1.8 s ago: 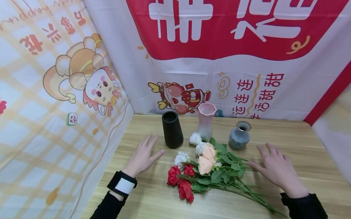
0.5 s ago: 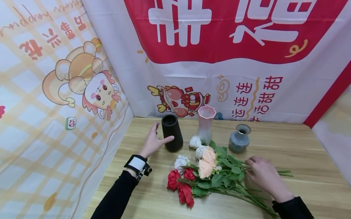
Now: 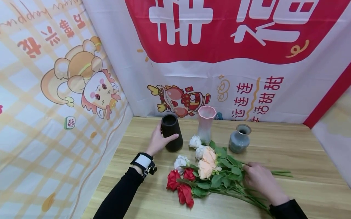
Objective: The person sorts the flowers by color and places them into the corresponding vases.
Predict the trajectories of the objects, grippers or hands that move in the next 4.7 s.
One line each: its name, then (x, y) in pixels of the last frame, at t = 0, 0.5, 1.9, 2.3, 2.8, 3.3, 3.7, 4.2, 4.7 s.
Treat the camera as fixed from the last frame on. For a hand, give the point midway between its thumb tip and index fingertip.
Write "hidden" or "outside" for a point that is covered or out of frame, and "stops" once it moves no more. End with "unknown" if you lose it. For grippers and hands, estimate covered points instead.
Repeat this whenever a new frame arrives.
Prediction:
peach rose: (206, 170) (206, 170) (203, 168) (202, 167) (199, 161) (201, 159) (205, 149) (221, 135) (240, 130)
right hand: (243, 172) (245, 173) (242, 168) (242, 166) (242, 165) (243, 162) (242, 154) (242, 149) (241, 147)

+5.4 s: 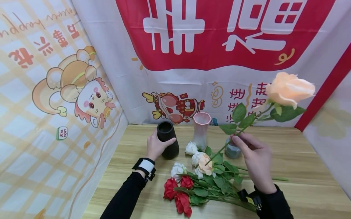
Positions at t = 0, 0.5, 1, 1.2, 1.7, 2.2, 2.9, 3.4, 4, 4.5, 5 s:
peach rose: (285, 94) (285, 91) (282, 98) (279, 96) (266, 91) (226, 95) (165, 75) (142, 100) (134, 105) stops
right hand: (231, 136) (226, 126) (220, 118) (216, 115) (204, 108) (182, 114) (164, 116) (160, 126) (170, 129) (186, 135) (203, 151)

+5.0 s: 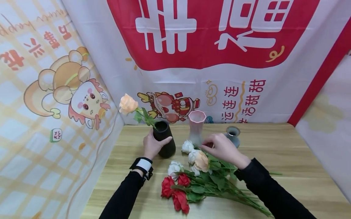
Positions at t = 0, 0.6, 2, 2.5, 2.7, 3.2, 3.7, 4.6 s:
peach rose: (201, 161) (201, 161) (201, 161) (203, 160) (203, 159) (204, 156) (208, 153) (214, 138)
right hand: (198, 148) (217, 160) (223, 167) (225, 168) (225, 167) (227, 168) (228, 164) (227, 152)

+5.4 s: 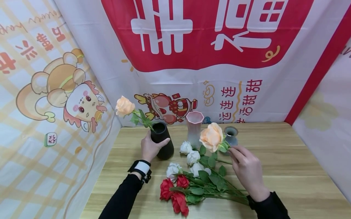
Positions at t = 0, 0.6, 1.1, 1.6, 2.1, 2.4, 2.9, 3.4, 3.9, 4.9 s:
peach rose: (213, 137) (232, 131) (249, 124) (265, 116) (273, 115) (272, 115) (273, 113) (274, 107) (271, 106) (254, 105)
right hand: (227, 151) (232, 148) (237, 144) (240, 138) (243, 135) (241, 134) (239, 129) (238, 121) (233, 118) (217, 113)

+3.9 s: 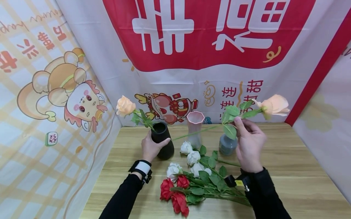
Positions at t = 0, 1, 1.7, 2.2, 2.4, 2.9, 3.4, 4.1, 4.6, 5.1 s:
peach rose: (272, 107) (255, 106) (237, 97) (232, 91) (230, 89) (199, 103) (167, 105) (144, 102) (144, 106) (141, 112)
right hand: (234, 118) (218, 113) (202, 109) (197, 106) (196, 107) (176, 117) (162, 119) (153, 119) (159, 118) (172, 118)

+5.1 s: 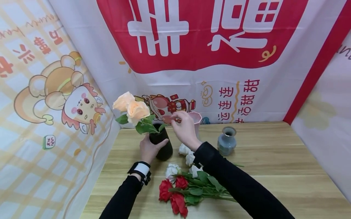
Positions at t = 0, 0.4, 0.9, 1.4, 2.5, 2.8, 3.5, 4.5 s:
left hand: (158, 135) (158, 135) (159, 136) (158, 135) (180, 147) (183, 133) (189, 125) (191, 122)
right hand: (168, 119) (185, 121) (201, 132) (210, 147) (214, 163) (213, 166) (210, 172) (212, 171)

